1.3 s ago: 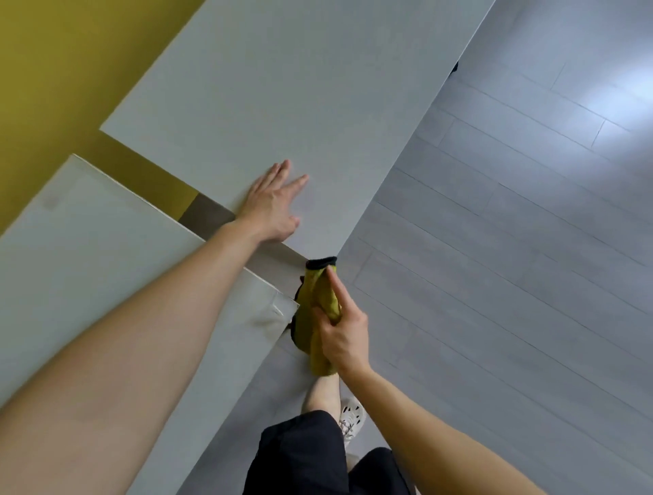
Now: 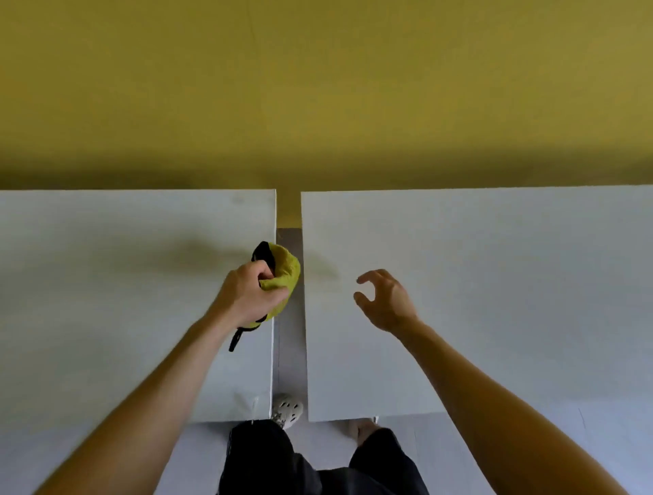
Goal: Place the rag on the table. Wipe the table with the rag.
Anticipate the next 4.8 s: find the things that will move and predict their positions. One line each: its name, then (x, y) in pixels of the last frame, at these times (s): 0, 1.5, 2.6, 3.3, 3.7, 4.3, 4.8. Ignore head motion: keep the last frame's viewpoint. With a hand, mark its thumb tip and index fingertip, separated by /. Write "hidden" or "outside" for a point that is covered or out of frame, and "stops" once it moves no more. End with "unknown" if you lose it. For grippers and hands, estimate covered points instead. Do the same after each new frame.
yellow rag with black trim: (273, 281) (318, 229) (317, 233) (317, 251) (321, 327) (325, 383) (326, 389)
left hand: (284, 292)/(270, 291) (315, 208)/(293, 202) (315, 210)/(293, 204) (315, 226)/(294, 220) (319, 299)/(295, 287) (323, 354)/(298, 340) (324, 366)/(297, 350)
right hand: (356, 292)/(359, 281) (347, 251)/(349, 228) (349, 253)/(348, 228) (347, 252)/(346, 230) (347, 252)/(345, 234) (350, 284)/(351, 258) (347, 284)/(349, 258)

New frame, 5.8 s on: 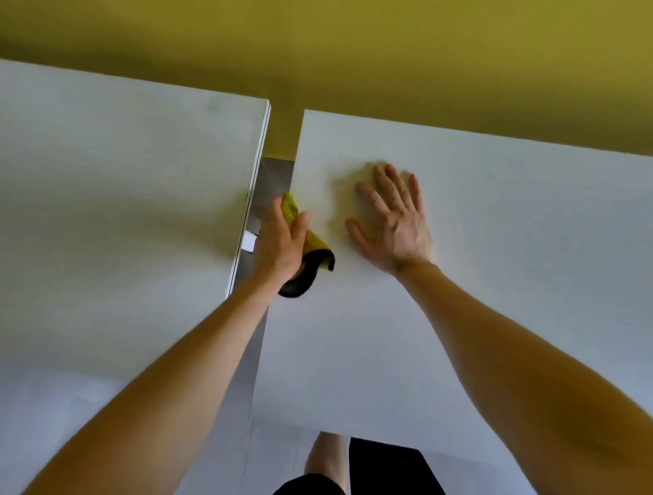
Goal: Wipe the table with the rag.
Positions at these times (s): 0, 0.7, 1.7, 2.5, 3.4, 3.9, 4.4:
yellow rag with black trim: (305, 248) (305, 246) (351, 160) (309, 147) (433, 155) (455, 161) (374, 153)
left hand: (306, 208)/(284, 198) (306, 209)/(283, 194) (316, 197)/(300, 173) (324, 210)/(291, 179) (326, 205)/(311, 167) (326, 202)/(328, 177) (329, 204)/(324, 175)
right hand: (351, 217)/(365, 180) (356, 217)/(367, 182) (334, 173)/(359, 130) (285, 125)/(317, 123) (424, 125)/(448, 141) (448, 128)/(468, 139) (369, 117)/(384, 129)

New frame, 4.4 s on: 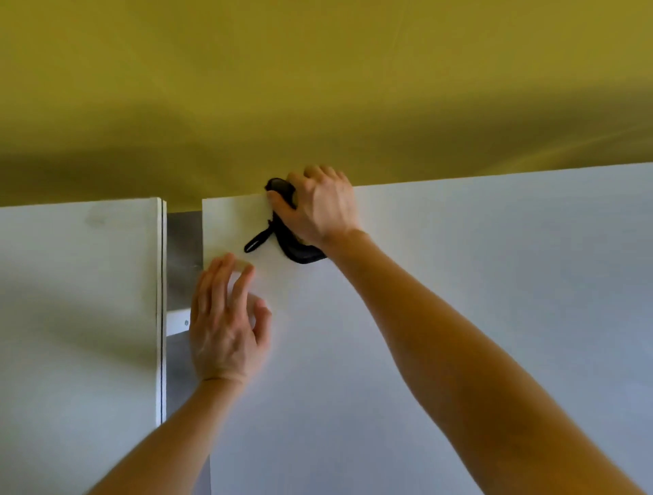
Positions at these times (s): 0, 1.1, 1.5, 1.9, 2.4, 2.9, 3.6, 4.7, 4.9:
yellow rag with black trim: (293, 223) (225, 226) (380, 206) (283, 223) (398, 214) (536, 201) (556, 198) (467, 206) (586, 196)
left hand: (254, 295)/(242, 263) (253, 292)/(241, 262) (255, 289)/(245, 262) (263, 288)/(252, 261) (352, 284)/(327, 258) (417, 281)/(395, 251) stops
right hand: (275, 190)/(297, 194) (204, 197)/(226, 199) (387, 170)/(393, 191) (267, 191)/(288, 195) (395, 178)/(405, 191) (541, 164)/(549, 177) (562, 163)/(570, 178) (456, 174)/(467, 182) (592, 156)/(599, 173)

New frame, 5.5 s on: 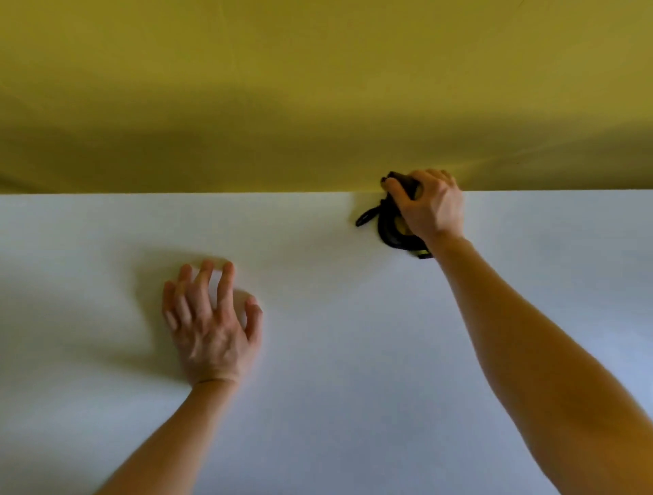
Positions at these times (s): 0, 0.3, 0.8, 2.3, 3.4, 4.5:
yellow rag with black trim: (402, 216) (266, 221) (475, 218) (510, 215) (388, 220) (560, 217)
left hand: (243, 294)/(223, 264) (252, 291)/(232, 261) (307, 283)/(285, 256) (423, 285)/(403, 253) (431, 284)/(412, 256) (430, 282)/(425, 248)
right hand: (393, 179)/(410, 194) (252, 199)/(279, 203) (478, 189)/(487, 192) (514, 180)/(519, 192) (383, 187)/(386, 186) (568, 186)/(566, 193)

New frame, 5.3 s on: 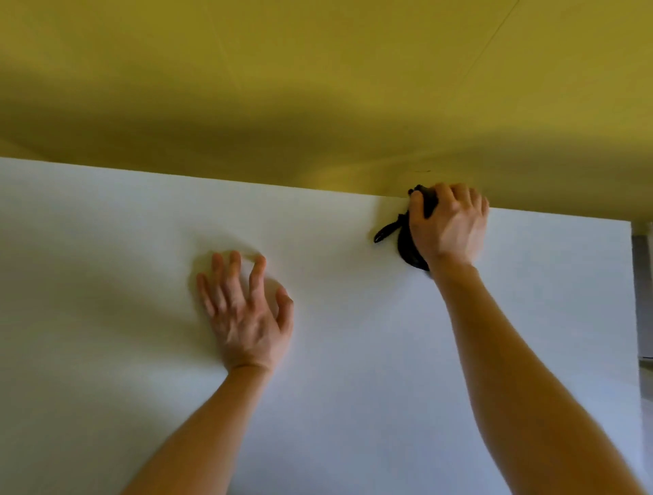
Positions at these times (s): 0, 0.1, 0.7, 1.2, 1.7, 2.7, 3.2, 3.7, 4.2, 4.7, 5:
yellow rag with black trim: (416, 229) (351, 218) (430, 225) (369, 223) (255, 212) (533, 238) (434, 228) (424, 231) (555, 233) (584, 240) (568, 283)
left hand: (273, 288)/(253, 259) (271, 291)/(251, 261) (273, 288)/(253, 259) (274, 287)/(255, 259) (275, 287)/(254, 258) (390, 294)/(378, 266) (388, 295)/(375, 266) (403, 292)/(393, 264) (465, 306)/(455, 273) stops
right hand: (426, 193)/(436, 205) (364, 183)/(373, 199) (446, 186)/(454, 202) (365, 185)/(380, 199) (248, 177)/(265, 184) (553, 200)/(555, 219) (435, 190)/(444, 203) (423, 201)/(432, 205) (567, 206)/(568, 220) (595, 217)/(596, 213) (566, 283)/(576, 265)

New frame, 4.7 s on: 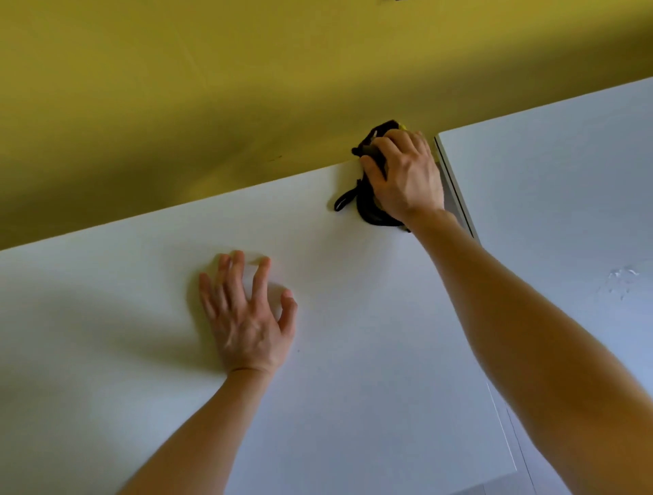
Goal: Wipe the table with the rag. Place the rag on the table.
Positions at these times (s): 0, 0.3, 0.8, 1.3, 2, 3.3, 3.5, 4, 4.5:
yellow rag with black trim: (380, 178) (368, 226) (368, 336) (373, 391) outside outside outside outside outside
left hand: (278, 286)/(258, 259) (277, 286)/(259, 260) (273, 312)/(267, 276) (320, 389)/(312, 338) (511, 386)/(529, 403) outside outside outside outside
right hand: (371, 153)/(382, 147) (361, 228)/(368, 206) (382, 285)/(395, 251) (418, 407)/(431, 430) outside outside outside outside outside

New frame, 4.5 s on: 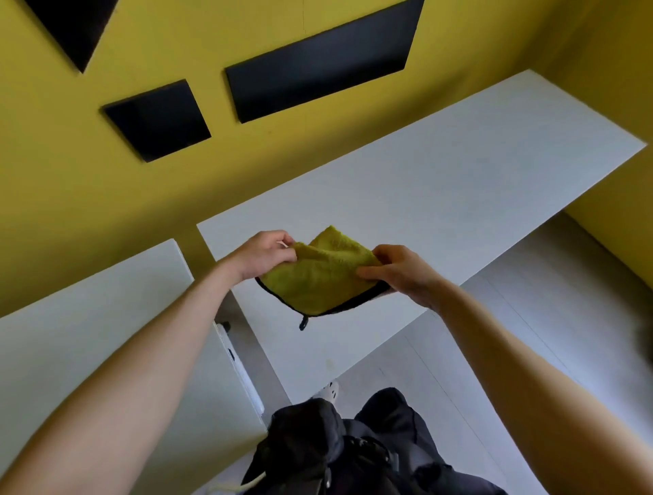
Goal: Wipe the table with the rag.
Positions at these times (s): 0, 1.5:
yellow rag with black trim: (320, 274) (316, 316)
left hand: (299, 255)/(298, 256) (276, 325)/(258, 251)
right hand: (357, 273)/(365, 268) (302, 332)/(291, 298)

